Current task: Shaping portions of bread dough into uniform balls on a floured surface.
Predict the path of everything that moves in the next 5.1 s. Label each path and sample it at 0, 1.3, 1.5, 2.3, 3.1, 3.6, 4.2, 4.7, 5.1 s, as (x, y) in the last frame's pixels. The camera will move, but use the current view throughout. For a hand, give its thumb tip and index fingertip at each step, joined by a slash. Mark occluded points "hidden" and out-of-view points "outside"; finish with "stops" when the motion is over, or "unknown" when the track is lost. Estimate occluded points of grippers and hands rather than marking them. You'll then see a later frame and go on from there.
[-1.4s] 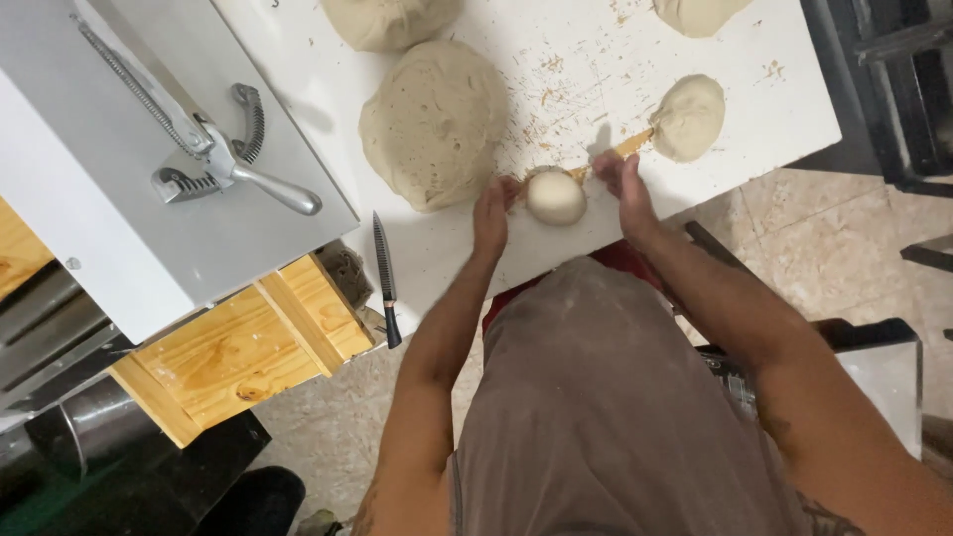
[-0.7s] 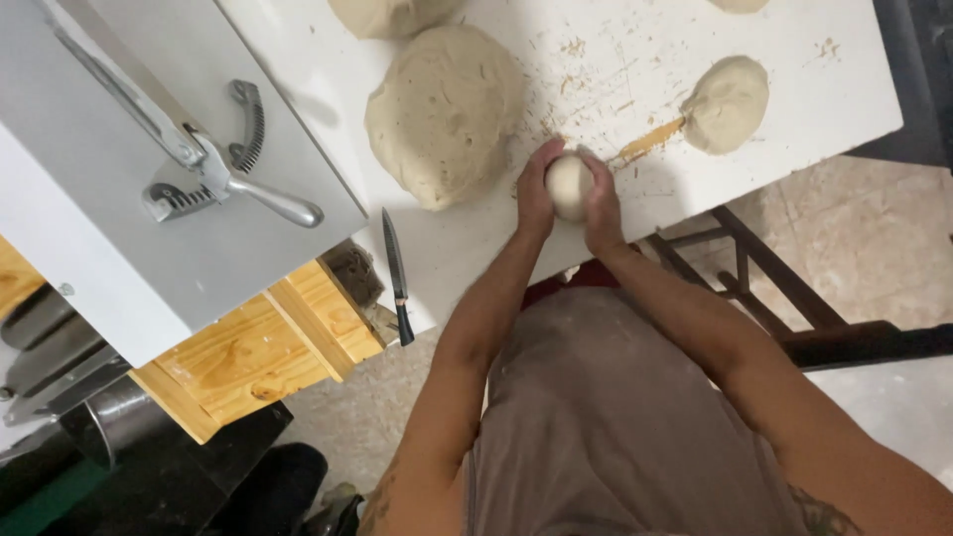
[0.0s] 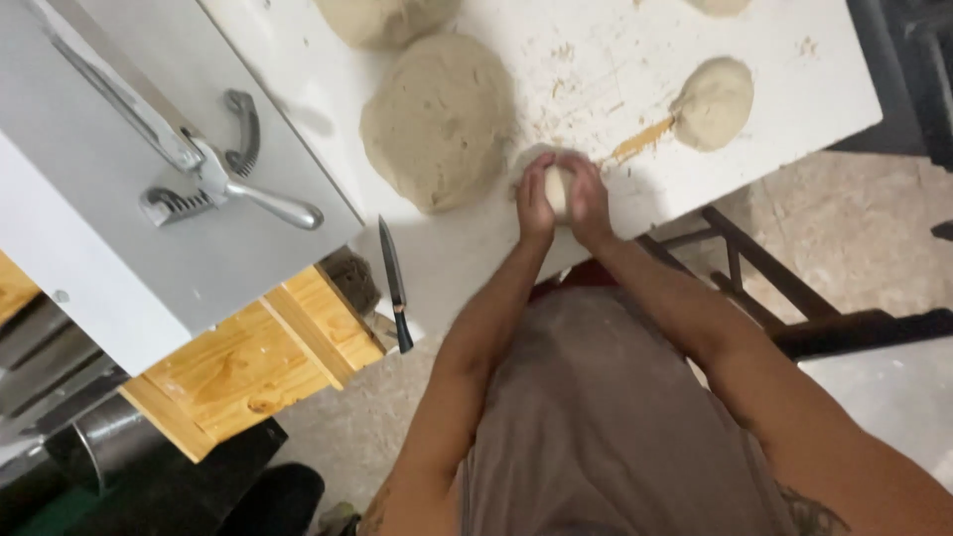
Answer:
small round dough ball: (558, 189) outside outside hidden hidden hidden hidden hidden hidden
small dough portion: (713, 103) (713, 103) (713, 103) (595, 186) (554, 252) (564, 203) (569, 204) (569, 169) (569, 202)
left hand: (534, 172)/(548, 158) (481, 199)/(493, 194) (501, 211)/(512, 207) (564, 181)/(551, 169) (551, 230)/(543, 222) (530, 191)/(538, 180) (557, 219)/(560, 220) (561, 195)/(554, 202) (556, 182)/(558, 167)
right hand: (586, 180)/(561, 161) outside outside (596, 162)/(599, 156) (542, 200)/(545, 199) (549, 231)/(563, 210) (576, 213)/(578, 215) (568, 195)/(572, 189) (571, 179)/(567, 162)

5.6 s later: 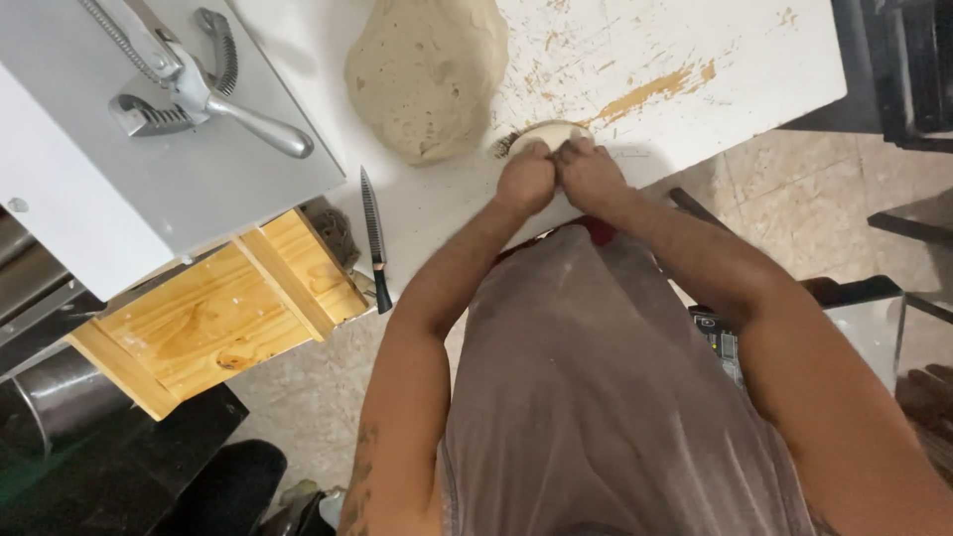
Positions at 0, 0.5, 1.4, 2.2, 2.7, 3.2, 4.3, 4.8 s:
small dough portion: (549, 141) (549, 153) (545, 167) (542, 162) (539, 173) (538, 161) (541, 157) (540, 165)
left hand: (556, 172)/(549, 167) (549, 204)/(550, 174) (534, 178)/(530, 179) (529, 159)/(523, 160) (525, 180)/(522, 184) (522, 169)/(517, 171) (536, 157)/(532, 143) (541, 164)/(534, 160)
right hand: (563, 176)/(561, 165) (569, 200)/(554, 172) (553, 174)/(562, 180) (544, 163)/(558, 170) (556, 181)/(565, 195) (547, 173)/(563, 181) (544, 160)/(545, 134) (547, 161)/(545, 147)

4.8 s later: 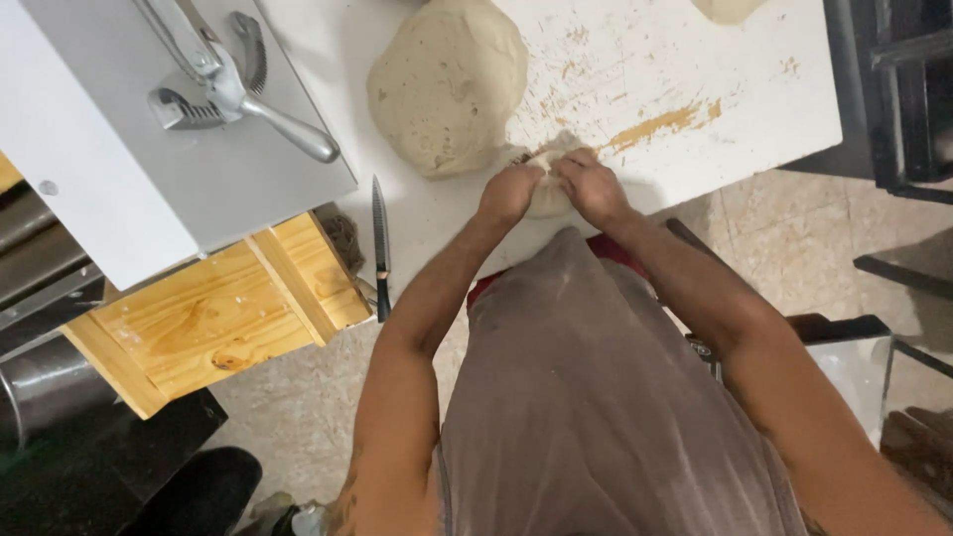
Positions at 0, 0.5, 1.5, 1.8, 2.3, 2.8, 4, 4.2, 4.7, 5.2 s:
small dough portion: (549, 186) (545, 206) (547, 183) (549, 167) (550, 214) (551, 178) (550, 178) (550, 182) (626, 165) (551, 209)
left hand: (551, 185)/(544, 181) (540, 205)/(536, 202) (540, 195)/(535, 186) (555, 184)/(549, 177) (548, 219)/(544, 211) (550, 205)/(547, 181) (547, 184)/(542, 175) (533, 183)/(527, 175) (587, 170)/(595, 171) (515, 190)/(513, 194)
right hand: (557, 183)/(556, 169) (546, 208)/(549, 204) (562, 196)/(561, 183) (554, 188)/(562, 187) (557, 217)/(550, 198) (555, 205)/(558, 174) (563, 204)/(560, 192) (558, 195)/(540, 184) (634, 157)/(642, 144) (601, 178)/(595, 175)

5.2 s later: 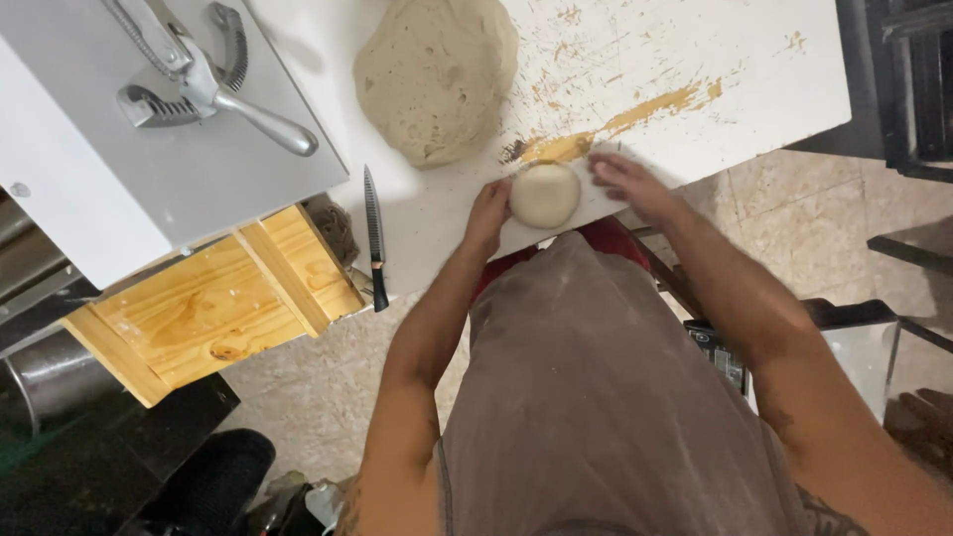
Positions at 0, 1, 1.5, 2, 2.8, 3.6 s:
small dough portion: (545, 195) (545, 185) (555, 185) (553, 181) (552, 178) (553, 170)
left hand: (509, 176)/(508, 180) (492, 176)/(497, 187) (538, 163)/(541, 171) (505, 168)/(513, 182) (537, 161)/(539, 172) (513, 167)/(517, 166)
right hand: (594, 163)/(590, 159) (634, 128)/(587, 150) (586, 138)/(536, 147) (641, 133)/(590, 140) (577, 134)/(534, 139) (628, 128)/(579, 131)

